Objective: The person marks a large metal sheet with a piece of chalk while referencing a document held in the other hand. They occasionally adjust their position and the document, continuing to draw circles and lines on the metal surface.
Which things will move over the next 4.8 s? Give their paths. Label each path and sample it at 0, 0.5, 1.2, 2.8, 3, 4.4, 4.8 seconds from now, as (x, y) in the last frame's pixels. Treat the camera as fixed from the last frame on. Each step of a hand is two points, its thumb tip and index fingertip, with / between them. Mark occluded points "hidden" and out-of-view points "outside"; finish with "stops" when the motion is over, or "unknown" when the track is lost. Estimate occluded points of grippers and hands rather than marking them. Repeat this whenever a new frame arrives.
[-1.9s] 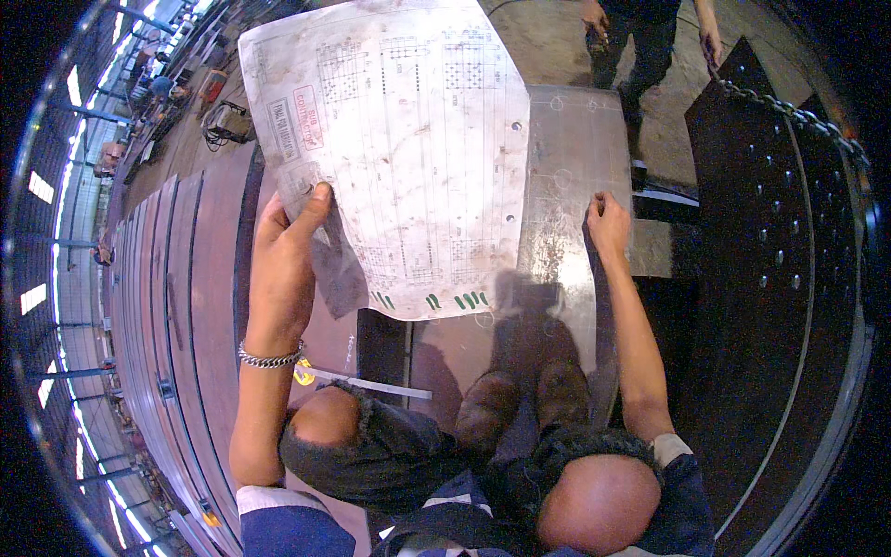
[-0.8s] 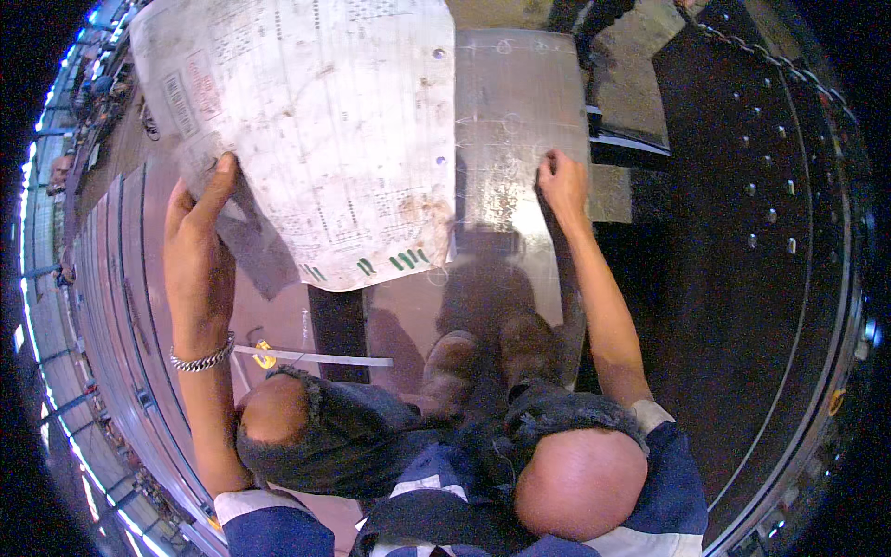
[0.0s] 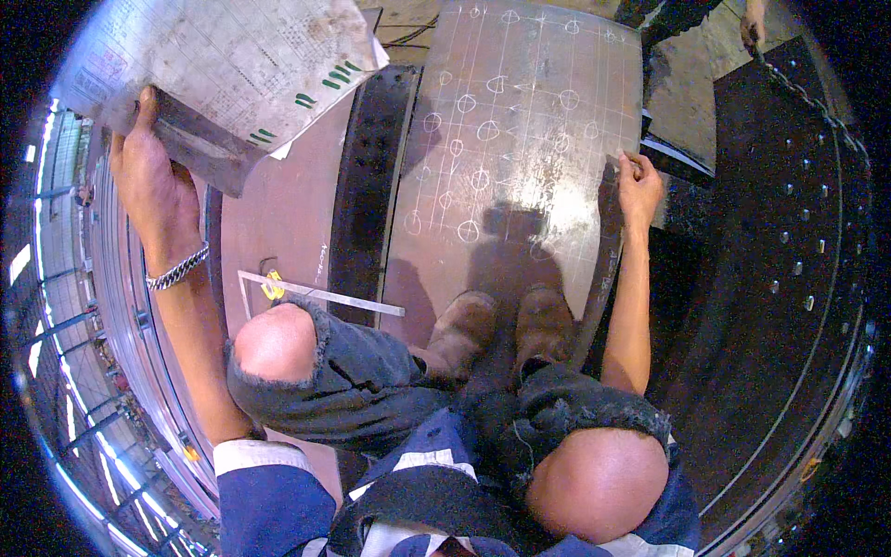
stained drawing sheets with green marks: (223, 72) (262, 54) (282, 55) (380, 90) (375, 72) (351, 99) (385, 106)
small white chalk piece: (622, 156) (597, 159) (578, 171) (569, 218) (579, 224) (628, 216) (626, 218)
left hand: (148, 87)/(145, 81) (177, 114)/(171, 76) (179, 122)/(182, 67) (271, 61)/(281, 51) (279, 52)/(291, 45) (254, 104)/(265, 64) (302, 86)/(296, 71)
right hand: (623, 156)/(626, 156) (598, 161)/(603, 162) (579, 174)/(582, 175) (567, 222)/(571, 222) (579, 226)/(582, 229) (631, 217)/(636, 223) (628, 223)/(632, 227)

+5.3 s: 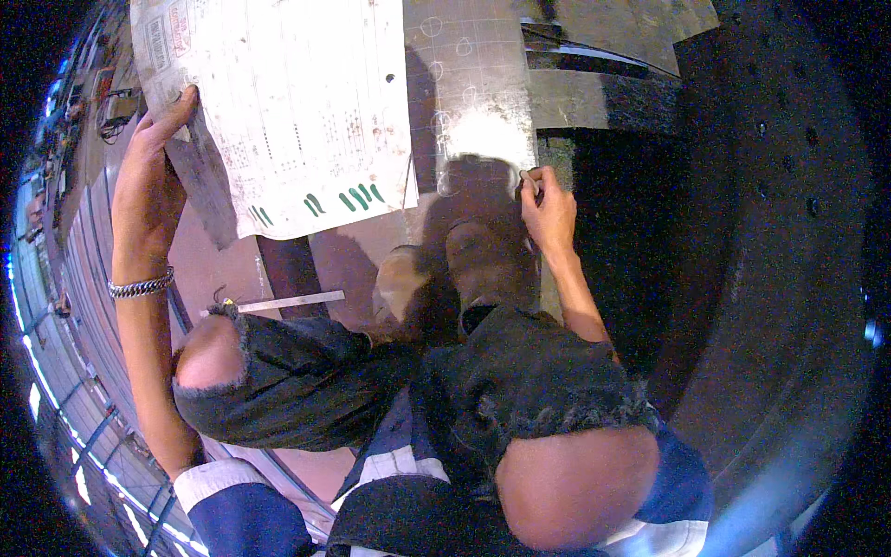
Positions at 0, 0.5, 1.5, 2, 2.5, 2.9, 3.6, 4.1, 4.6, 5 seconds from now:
stained drawing sheets with green marks: (290, 104) (275, 98) (261, 94) (256, 95) (261, 94) (262, 98) (245, 111) (230, 116) (211, 124) (185, 131)
small white chalk piece: (525, 173) (518, 180) (518, 131) (512, 122) (510, 128) (513, 97) (502, 75) (492, 75) (513, 69) (510, 63)
left hand: (186, 97)/(206, 87) (170, 97)/(190, 83) (170, 90)/(189, 84) (170, 94)/(187, 89) (175, 90)/(189, 86) (181, 93)/(193, 88) (157, 109)/(174, 100) (138, 122)/(157, 110) (121, 136)/(140, 121) (106, 158)/(126, 141)
right hand: (528, 183)/(533, 180) (516, 190)/(522, 187) (520, 134)/(528, 136) (507, 128)/(515, 129) (510, 134)/(517, 132) (519, 95)/(524, 94) (498, 82)/(504, 81) (498, 73)/(506, 72) (519, 69)/(523, 68) (516, 65)/(522, 63)

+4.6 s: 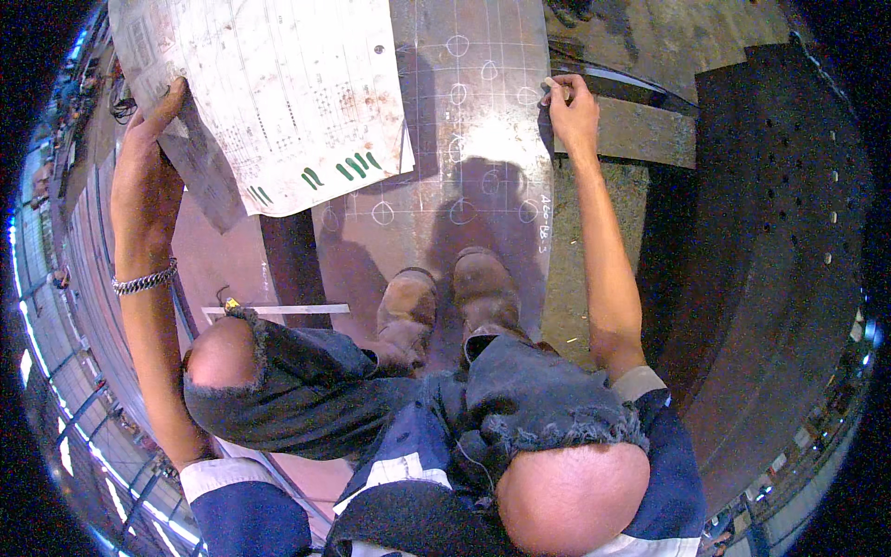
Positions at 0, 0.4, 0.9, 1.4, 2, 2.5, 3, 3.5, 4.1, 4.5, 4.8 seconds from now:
stained drawing sheets with green marks: (271, 91) (239, 94) (239, 90) (243, 91) (203, 89) (183, 89) (301, 66) (323, 186) (316, 303) (317, 332) (317, 326)
small white chalk piece: (547, 82) (545, 76) (537, 42) (536, 50) (589, 103) (572, 150) hidden hidden hidden hidden hidden
steel L-shaped square ruler: (274, 311) (274, 311) (274, 311) (274, 311) (274, 311) (274, 311) (274, 311) (274, 311) (276, 313) (281, 310) (250, 311)
left hand: (176, 83)/(193, 75) (152, 105)/(172, 93) (148, 102)/(163, 90) (154, 102)/(165, 92) (134, 134)/(133, 106) (111, 131)/(121, 115) (198, 124)/(202, 92) (269, 225)/(271, 209) (315, 315)/(316, 317) (315, 306)/(321, 309) (318, 302)/(323, 305)
right hand: (553, 84)/(556, 82) (550, 79)/(555, 78) (534, 39)/(543, 41) (530, 49)/(540, 48) (592, 103)/(595, 103) (571, 148)/(575, 153) (534, 138)/(526, 130) (409, 261)/(419, 235) (387, 331)/(371, 316) (397, 347)/(377, 332) (392, 345)/(374, 329)

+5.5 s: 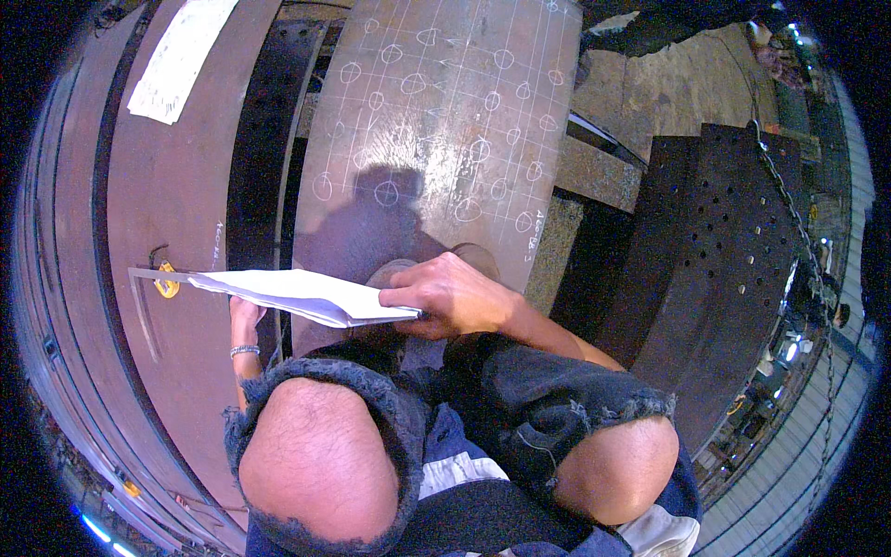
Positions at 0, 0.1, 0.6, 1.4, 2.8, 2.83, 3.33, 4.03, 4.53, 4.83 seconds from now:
stained drawing sheets with green marks: (306, 295) (309, 290) (310, 293) (311, 283) (327, 243) (331, 243) (339, 210) (372, 184) (384, 180) (389, 180)
steel L-shaped square ruler: (178, 276) (183, 274) (190, 276) (203, 279) (211, 278) stops
right hand: (401, 329)/(384, 306) (404, 328)/(388, 304) (405, 326)/(388, 303) (402, 317)/(387, 296) (401, 301)/(408, 289) (402, 301)/(409, 289) (401, 285)/(405, 271) (418, 262)/(426, 243) (434, 250)/(439, 234) (437, 246)/(441, 230)

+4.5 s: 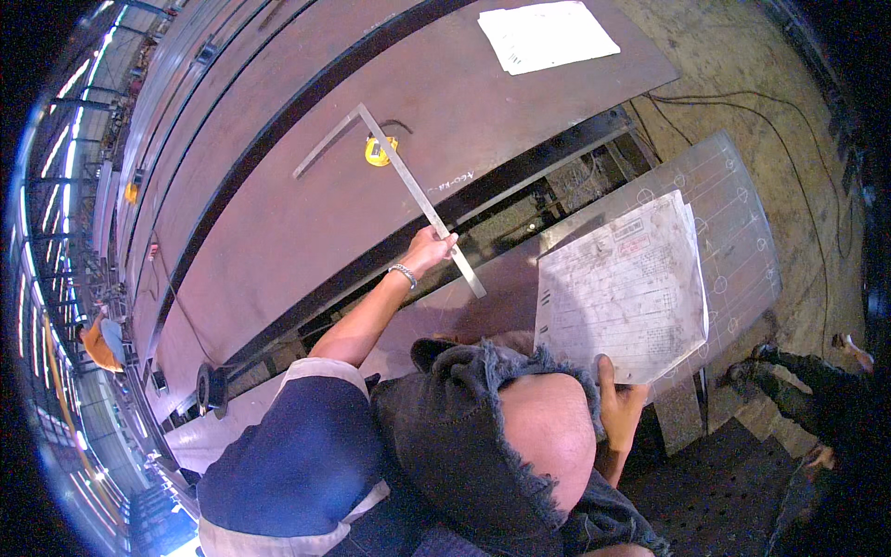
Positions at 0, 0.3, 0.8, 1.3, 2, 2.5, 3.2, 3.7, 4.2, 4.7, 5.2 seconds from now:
stained drawing sheets with green marks: (621, 292) (620, 295) (618, 297) (612, 295) (608, 261) (553, 186) (569, 225) (593, 211) (606, 210) stops
steel L-shaped square ruler: (412, 188) (409, 187) (340, 159) (346, 183) stops
white paper stack: (547, 36) (547, 36) (547, 36) (547, 36) (547, 36) (547, 36) (547, 36) (547, 36) (508, 79) stops
left hand: (457, 236)/(450, 240) (447, 236)/(445, 237) (341, 218)/(330, 209) (365, 124)/(364, 118) (585, 166)/(604, 195) (505, 178)/(544, 168) (517, 129)/(519, 133) (505, 125)/(494, 124) (481, 108)/(467, 98) stops
right hand: (605, 363)/(611, 356) (606, 362)/(613, 354) (601, 360)/(617, 348) (604, 349)/(628, 338) (646, 322)/(687, 291) (578, 222)/(624, 215) (519, 320)/(594, 323) (606, 240)/(645, 235) (618, 240)/(659, 239) (615, 238)/(656, 234) (613, 236)/(651, 233)

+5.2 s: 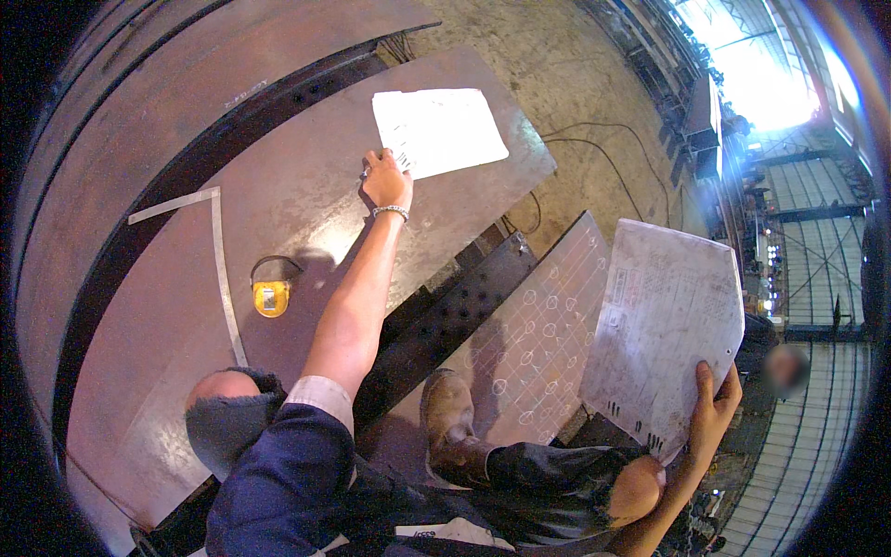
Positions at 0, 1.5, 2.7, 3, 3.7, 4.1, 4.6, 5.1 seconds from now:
stained drawing sheets with green marks: (664, 331) (661, 330) (659, 302) (640, 284) (631, 279) (631, 271) (655, 292) (654, 274)
white paper stack: (439, 131) (435, 131) (270, 209) (287, 213) (290, 196) (281, 185) (282, 209) (258, 223)
left hand: (403, 171)/(388, 156) (404, 165)/(401, 161) (332, 155)/(307, 132) (374, 205)/(352, 174) (326, 225)/(316, 201) (332, 218)/(324, 202) (242, 120)/(251, 134) (158, 158)/(177, 163)
right hand: (705, 366)/(713, 350) (707, 363)/(718, 348) (715, 362)/(723, 336) (703, 331)/(715, 303) (694, 306)/(708, 281) (695, 312)/(709, 286) (712, 345)/(721, 323) (727, 357)/(731, 322)

